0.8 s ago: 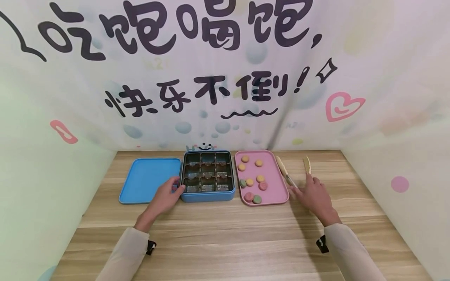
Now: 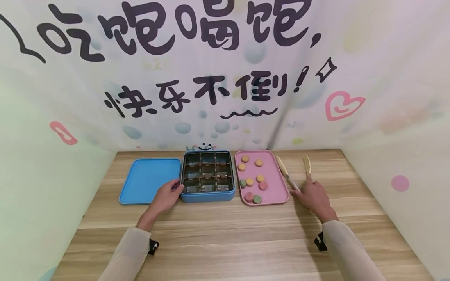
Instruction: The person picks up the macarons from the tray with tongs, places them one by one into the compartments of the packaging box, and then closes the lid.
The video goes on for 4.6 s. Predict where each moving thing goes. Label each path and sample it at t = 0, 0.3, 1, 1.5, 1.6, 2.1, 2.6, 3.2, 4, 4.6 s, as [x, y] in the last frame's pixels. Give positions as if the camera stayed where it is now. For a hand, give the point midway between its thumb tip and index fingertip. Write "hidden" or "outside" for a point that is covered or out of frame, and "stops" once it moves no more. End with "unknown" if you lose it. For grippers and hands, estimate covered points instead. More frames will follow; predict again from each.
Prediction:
cream-tipped tongs: [297, 174] [297, 174] [288, 170] [276, 171] [275, 171] [275, 172] [268, 168] [251, 165] [243, 167] [257, 168]
yellow macaron: [259, 162] [259, 162] [259, 162] [259, 162] [259, 162] [258, 163] [250, 157] [231, 154] [225, 159] [220, 163]
right hand: [298, 183] [301, 189] [294, 184] [287, 187] [286, 186] [285, 186] [277, 183] [262, 181] [256, 181] [268, 182]

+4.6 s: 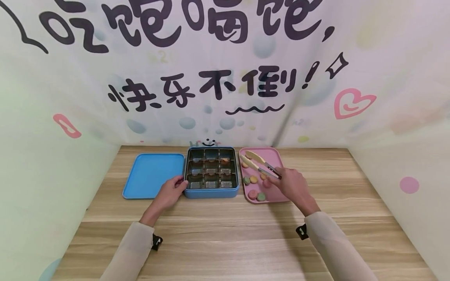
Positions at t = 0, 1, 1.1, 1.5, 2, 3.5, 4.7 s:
cream-tipped tongs: [262, 165] [264, 171] [264, 171] [263, 167] [258, 168] [250, 173] [266, 167]
yellow macaron: [245, 164] [245, 164] [245, 164] [244, 159] [237, 158] [226, 171] [226, 171]
right hand: [272, 180] [273, 185] [273, 185] [275, 183] [270, 184] [264, 187] [276, 181]

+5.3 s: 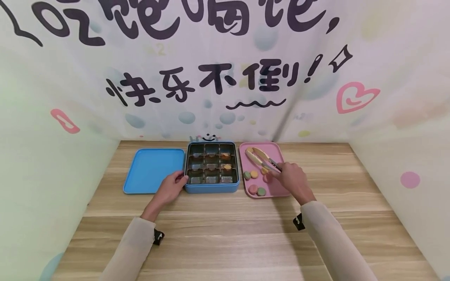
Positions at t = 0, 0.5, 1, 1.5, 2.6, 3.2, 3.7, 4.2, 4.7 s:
cream-tipped tongs: [265, 162] [265, 161] [264, 161] [260, 168] [252, 179] [262, 177] [280, 177] [291, 187] [288, 188]
yellow macaron: [250, 151] [249, 150] [246, 149] [239, 155] [230, 171] [226, 179] stops
right hand: [273, 176] [273, 175] [274, 177] [274, 184] [264, 187] [275, 191] [291, 191] [304, 202] [302, 202]

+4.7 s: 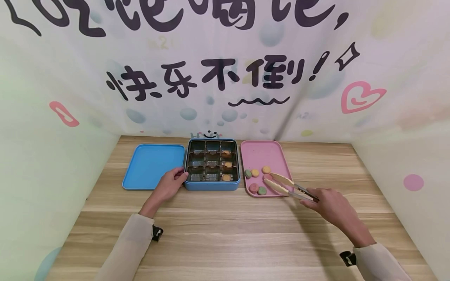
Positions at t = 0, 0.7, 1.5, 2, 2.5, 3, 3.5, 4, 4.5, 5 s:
cream-tipped tongs: [290, 187] [276, 177] [250, 179] [240, 178] [238, 178] [238, 179] [248, 175] [270, 175] [285, 178] [288, 181]
pink macaron: [267, 177] [252, 166] [226, 169] [216, 171] [215, 171] [213, 178] stops
right hand: [303, 202] [287, 188] [264, 192] [251, 186] [251, 185] [250, 185] [260, 183] [281, 188] [294, 191] [297, 192]

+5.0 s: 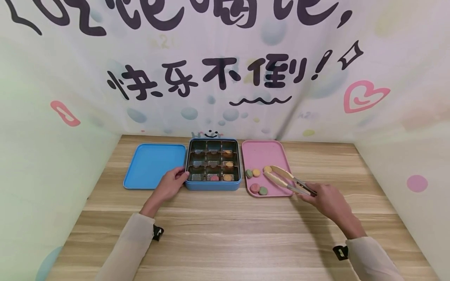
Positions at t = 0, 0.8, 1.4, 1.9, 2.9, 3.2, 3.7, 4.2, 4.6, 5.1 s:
cream-tipped tongs: [290, 181] [286, 177] [274, 171] [262, 168] [236, 169] [235, 169] [234, 169] [241, 166] [263, 170] [278, 177]
yellow macaron: [267, 169] [263, 166] [251, 159] [238, 155] [215, 159] [214, 159] [213, 164] stops
right hand: [299, 192] [295, 191] [283, 185] [274, 184] [250, 184] [248, 184] [248, 184] [252, 182] [273, 184] [288, 185]

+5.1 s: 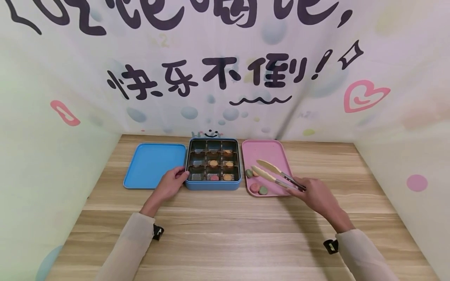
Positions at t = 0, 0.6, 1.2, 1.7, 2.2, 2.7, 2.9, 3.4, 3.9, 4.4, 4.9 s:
cream-tipped tongs: [278, 176] [281, 182] [280, 178] [274, 169] [264, 161] [251, 157] [247, 157] [237, 156] [234, 156] [238, 157] [263, 162]
yellow macaron: [255, 173] [256, 172] [257, 168] [253, 155] [242, 148] [231, 146] [226, 146] [218, 146] [213, 153] stops
right hand: [288, 184] [291, 190] [290, 188] [284, 180] [273, 175] [264, 174] [259, 173] [249, 172] [245, 171] [246, 171] [271, 175]

